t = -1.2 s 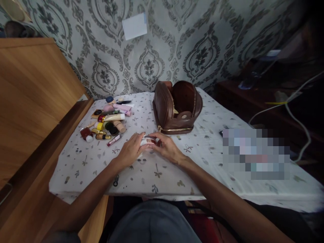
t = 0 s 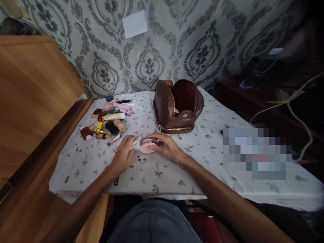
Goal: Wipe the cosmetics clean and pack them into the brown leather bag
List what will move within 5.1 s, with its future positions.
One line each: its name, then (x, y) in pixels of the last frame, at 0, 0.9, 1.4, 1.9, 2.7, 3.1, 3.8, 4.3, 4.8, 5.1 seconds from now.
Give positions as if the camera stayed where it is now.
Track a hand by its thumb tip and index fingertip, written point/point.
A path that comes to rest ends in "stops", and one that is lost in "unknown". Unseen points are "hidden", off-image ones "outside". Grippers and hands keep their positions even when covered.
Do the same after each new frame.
round pink compact: (148, 145) (153, 145) (151, 146) (157, 134) (156, 134) (160, 136) (159, 134) stops
white wipe: (137, 144) (144, 148) (146, 141) (146, 145) (150, 138) (158, 137) (162, 138) (151, 142) (149, 147) (149, 148)
left hand: (132, 148)/(141, 139) (141, 151)/(147, 142) (142, 141)/(148, 139) (143, 143)/(149, 135) (145, 144)/(154, 135) (155, 152)/(164, 144) (157, 152)/(170, 145) (147, 143)/(153, 137) stops
right hand: (149, 146)/(146, 138) (150, 146)/(148, 138) (150, 145)/(151, 141) (158, 132)/(154, 129) (157, 134)/(155, 130) (160, 127)/(156, 130) (166, 129)/(158, 134) (165, 132)/(158, 130) (163, 133)/(161, 126) (162, 134)/(159, 124)

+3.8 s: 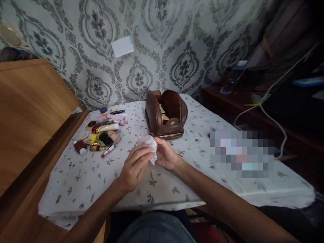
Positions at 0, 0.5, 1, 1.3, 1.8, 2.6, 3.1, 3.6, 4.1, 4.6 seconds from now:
white wipe: (149, 146) (141, 151) (139, 156) (139, 157) (136, 154) (147, 149) (142, 149) (143, 149) (141, 149) (150, 151)
left hand: (146, 160)/(157, 153) (137, 153)/(142, 146) (137, 154)/(141, 147) (137, 154)/(142, 147) (134, 150)/(138, 143) (143, 159)/(153, 150) (136, 155)/(144, 146) (136, 154)/(144, 145) (136, 155)/(144, 146) (143, 156)/(150, 148)
right hand: (154, 138)/(148, 143) (153, 140)/(148, 139) (151, 142)/(150, 135) (151, 142)/(148, 132) (150, 145)/(149, 138) (150, 136)/(142, 142) (152, 134)/(141, 144) (151, 134)/(142, 146) (151, 135)/(142, 142) (148, 140)/(143, 143)

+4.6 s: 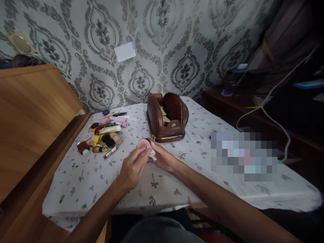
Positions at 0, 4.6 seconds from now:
white wipe: (151, 153) (137, 159)
left hand: (145, 157)/(152, 149) (135, 156)/(139, 152)
right hand: (149, 142)/(145, 145) (156, 106)/(158, 102)

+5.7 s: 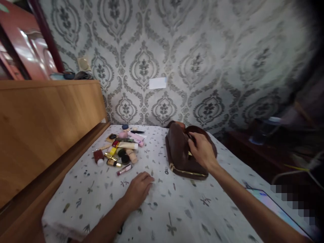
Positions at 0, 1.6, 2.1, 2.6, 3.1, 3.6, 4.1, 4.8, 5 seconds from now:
square gold and black compact: (112, 137) (114, 137) (121, 145) (131, 156) (148, 173) (146, 180) (152, 186) (148, 182) (148, 183)
white wipe: hidden hidden hidden hidden (145, 173) (142, 187) (156, 180) (145, 173) (139, 175)
left hand: (150, 182)/(156, 182) (113, 138)/(117, 134) unknown
right hand: (188, 139)/(186, 135) (140, 183)/(135, 178) (137, 182)/(134, 181) (141, 173)/(138, 175) (146, 176)/(146, 173) (150, 187)/(150, 182) (151, 189)/(149, 183) (150, 189)/(149, 174) (150, 188)/(149, 170)

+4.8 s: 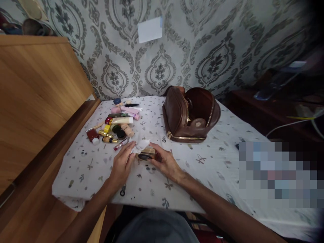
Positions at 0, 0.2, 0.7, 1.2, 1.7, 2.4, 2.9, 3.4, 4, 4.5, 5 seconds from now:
square gold and black compact: (146, 153) (145, 154) (147, 152) (150, 148) (149, 152) (155, 147) (151, 151) (154, 147) (150, 145) (149, 147) (151, 142)
white wipe: (141, 146) (136, 148) (137, 145) (139, 144) (141, 139) (150, 147) (131, 143) (138, 148) (133, 145) (133, 145) (142, 156)
left hand: (134, 153)/(138, 145) (134, 154)/(139, 150) (134, 153)/(139, 148) (135, 150)/(139, 142) (134, 145)/(140, 137) (145, 154)/(149, 148) (133, 145)/(128, 137) (139, 151)/(142, 146) (137, 146)/(137, 142) (137, 147)/(139, 143) (143, 158)/(147, 154)
right hand: (149, 159)/(146, 146) (148, 158)/(146, 142) (149, 155)/(149, 142) (154, 148)/(153, 143) (152, 154)/(149, 143) (155, 148)/(159, 141) (153, 150)/(156, 142) (156, 146)/(159, 141) (157, 145)/(153, 140) (153, 151)/(153, 136) (155, 147)/(156, 135)

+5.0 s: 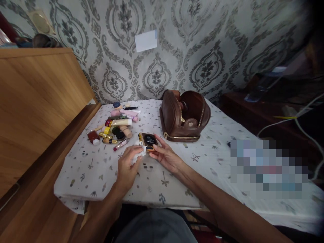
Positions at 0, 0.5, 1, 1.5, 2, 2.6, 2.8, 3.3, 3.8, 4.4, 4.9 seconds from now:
square gold and black compact: (148, 141) (148, 145) (149, 143) (149, 143) (152, 143) (153, 139) (153, 140) (148, 154) (152, 140) (161, 138) (199, 95)
white wipe: (140, 153) (133, 146) (145, 146) (154, 149) (142, 145) (152, 147) (146, 149) (140, 144) (141, 146) (153, 155) (137, 141)
left hand: (141, 155)/(144, 151) (135, 147)/(138, 143) (145, 154)/(152, 150) (151, 158)/(161, 154) (143, 147)/(147, 142) (148, 158)/(158, 153) (144, 156)/(151, 151) (139, 147)/(142, 142) (141, 146)/(141, 140) (152, 154)/(147, 148) (140, 141)/(136, 137)
right hand: (152, 145)/(153, 135) (152, 147)/(154, 142) (152, 147)/(152, 140) (157, 146)/(150, 146) (158, 144)/(152, 144) (160, 139)/(153, 140) (160, 138)/(152, 140) (150, 159)/(141, 149) (159, 140)/(148, 139) (157, 146)/(160, 127) (195, 94)/(193, 94)

